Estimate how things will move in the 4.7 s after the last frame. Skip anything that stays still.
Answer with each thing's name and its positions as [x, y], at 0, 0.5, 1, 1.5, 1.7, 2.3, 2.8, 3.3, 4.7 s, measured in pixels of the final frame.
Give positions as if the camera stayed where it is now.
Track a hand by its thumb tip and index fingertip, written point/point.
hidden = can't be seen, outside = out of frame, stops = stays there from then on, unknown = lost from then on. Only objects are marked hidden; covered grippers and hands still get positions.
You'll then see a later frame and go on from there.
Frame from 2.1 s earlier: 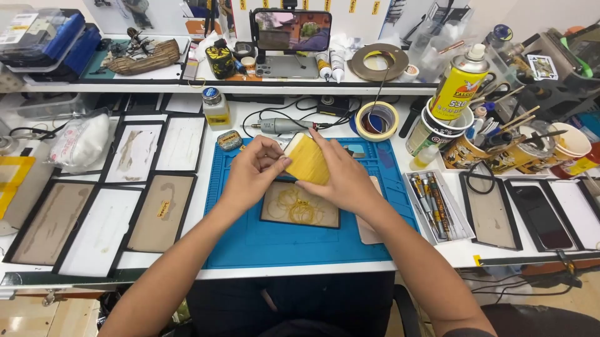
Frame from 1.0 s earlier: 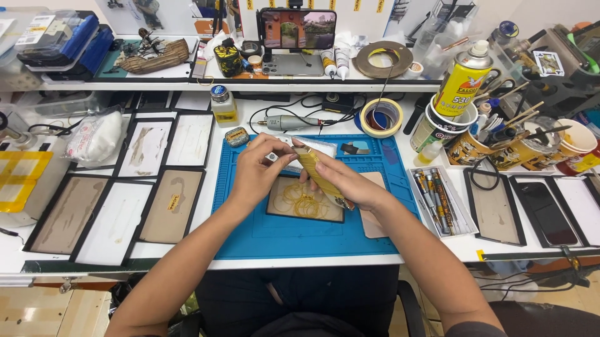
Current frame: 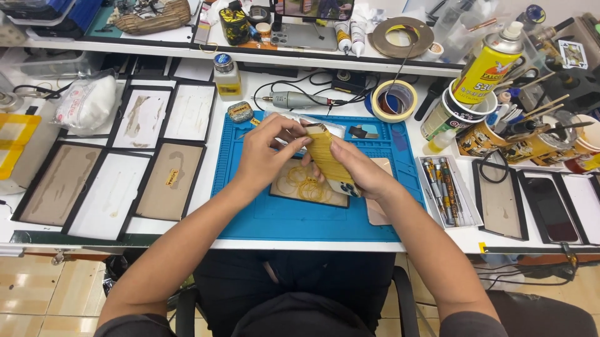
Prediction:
gold phone wrapped in rubber bands: [332, 161] [333, 160] [333, 157] [333, 154] [333, 153] [328, 154] [351, 128] [323, 145] [329, 147]
left hand: [307, 136]/[304, 130] [305, 136]/[304, 131] [304, 144]/[306, 140] [304, 142]/[304, 141] [309, 151]/[305, 150] [297, 126]/[301, 126] [314, 170]/[320, 169] [302, 136]/[294, 125] [308, 143]/[304, 141]
right hand: [331, 142]/[303, 133] [328, 146]/[306, 133] [318, 159]/[306, 125] [323, 158]/[313, 122] [321, 162]/[313, 123] [311, 173]/[311, 129] [331, 142]/[359, 93] [308, 165]/[327, 113] [315, 158]/[333, 120]

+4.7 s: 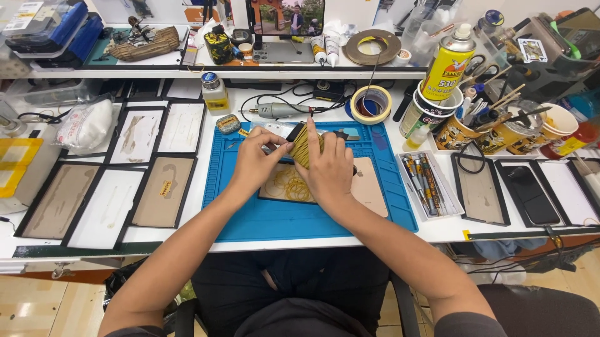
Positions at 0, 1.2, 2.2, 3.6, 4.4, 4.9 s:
gold phone wrapped in rubber bands: [310, 147] [294, 169] [314, 156] [312, 165] [312, 158] [305, 156]
left hand: [290, 144]/[287, 143] [270, 125]/[266, 121] [288, 141]/[285, 133] [289, 143]/[285, 141] [289, 142]/[286, 140] [257, 118]/[262, 119]
right hand: [299, 159]/[310, 121] [284, 194]/[280, 144] [318, 132]/[288, 145] [304, 149]/[287, 144] [306, 145]/[293, 131] [292, 156]/[282, 136]

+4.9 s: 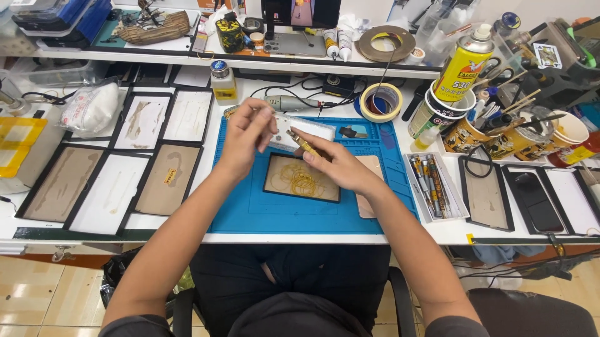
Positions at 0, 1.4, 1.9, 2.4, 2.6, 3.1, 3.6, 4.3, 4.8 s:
left hand: [267, 108]/[272, 110] [301, 142]/[300, 129] [298, 138]/[300, 131] [299, 139]/[298, 132] [298, 135]/[298, 131] [296, 137]/[296, 133] [293, 137]/[295, 133] [299, 142]/[301, 139] [287, 123]/[290, 122]
right hand: [301, 149]/[291, 128] [324, 129]/[310, 119] [314, 141]/[299, 132] [314, 141]/[300, 129] [314, 141]/[299, 132] [313, 142]/[297, 130] [313, 140]/[300, 127] [308, 141]/[298, 130] [306, 149]/[296, 133]

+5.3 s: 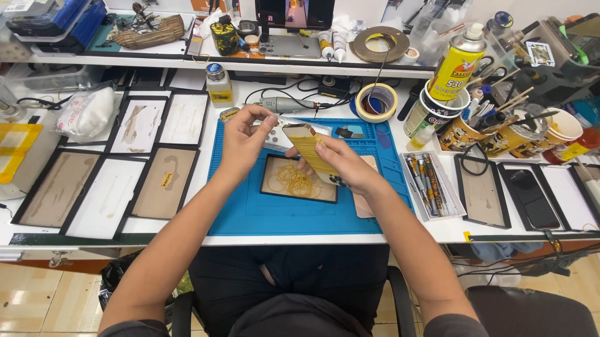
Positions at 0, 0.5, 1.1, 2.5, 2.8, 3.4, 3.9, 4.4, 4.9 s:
gold phone wrapped in rubber bands: [314, 153] [325, 141] [322, 146] [312, 156] [312, 155] [312, 155] [312, 152] [304, 151] [329, 141]
left hand: [273, 113]/[273, 114] [285, 131]/[285, 128] [295, 151]/[297, 141] [291, 138]/[289, 135] [289, 137]/[288, 134] [289, 138]/[288, 136] [293, 143]/[294, 138] [258, 105]/[258, 107] [295, 166]/[299, 162]
right hand: [314, 144]/[291, 135] [328, 119]/[309, 122] [321, 124]/[306, 124] [306, 140]/[290, 134] [306, 141]/[293, 134] [306, 142]/[293, 135] [300, 141]/[293, 129] [300, 151]/[292, 138] [328, 120]/[315, 118]

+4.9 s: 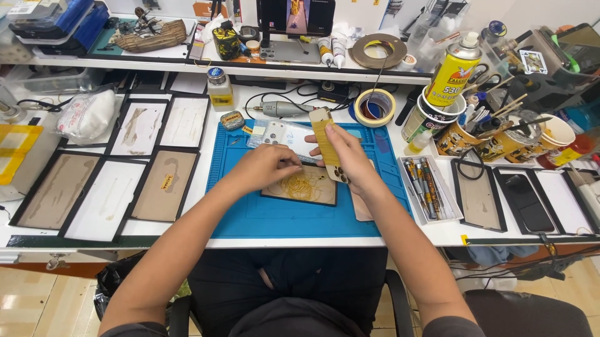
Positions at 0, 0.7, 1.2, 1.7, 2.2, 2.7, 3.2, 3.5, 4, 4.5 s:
gold phone wrapped in rubber bands: [329, 145] [317, 153] [315, 159] [314, 158] [315, 156] [308, 151] [327, 147] [330, 147] [316, 158] [313, 159]
left hand: [296, 169]/[300, 165] [297, 148]/[294, 137] [292, 143]/[290, 134] [291, 141]/[291, 136] [290, 142]/[293, 138] [291, 138]/[294, 139] [295, 146]/[297, 141] [297, 172]/[302, 163] [293, 142]/[295, 135] [294, 144]/[294, 139]
right hand: [329, 124]/[316, 122] [311, 137]/[303, 131] [310, 145]/[295, 139] [311, 146]/[293, 141] [315, 141]/[298, 136] [301, 151]/[295, 139] [324, 127]/[310, 125] [328, 124]/[314, 124] [309, 143]/[298, 138] [308, 146]/[294, 140]

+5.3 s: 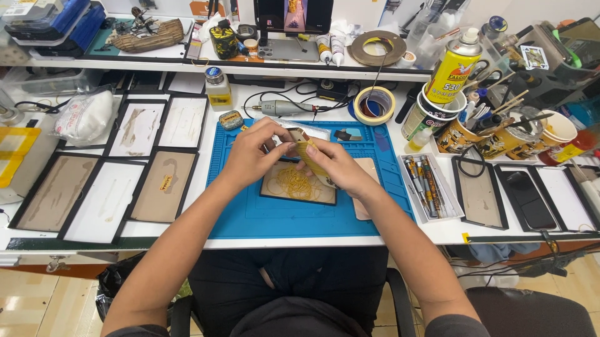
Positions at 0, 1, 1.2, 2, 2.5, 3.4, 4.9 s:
gold phone wrapped in rubber bands: [311, 157] [310, 156] [311, 155] [307, 152] [303, 150] [316, 154] [329, 142]
black-rimmed tray of rubber bands: [298, 183] [298, 183] [298, 183] [298, 183] [298, 183] [298, 183] [292, 193]
left hand: [291, 141]/[290, 139] [293, 149]/[297, 147] [295, 149]/[298, 147] [291, 138]/[292, 136] [280, 128]/[282, 128] [270, 127]/[273, 125] [263, 178]/[252, 192]
right hand: [305, 145]/[292, 136] [303, 146]/[293, 134] [301, 147]/[293, 134] [300, 149]/[294, 136] [294, 150]/[292, 139] [311, 136]/[299, 139] [335, 115]/[313, 127]

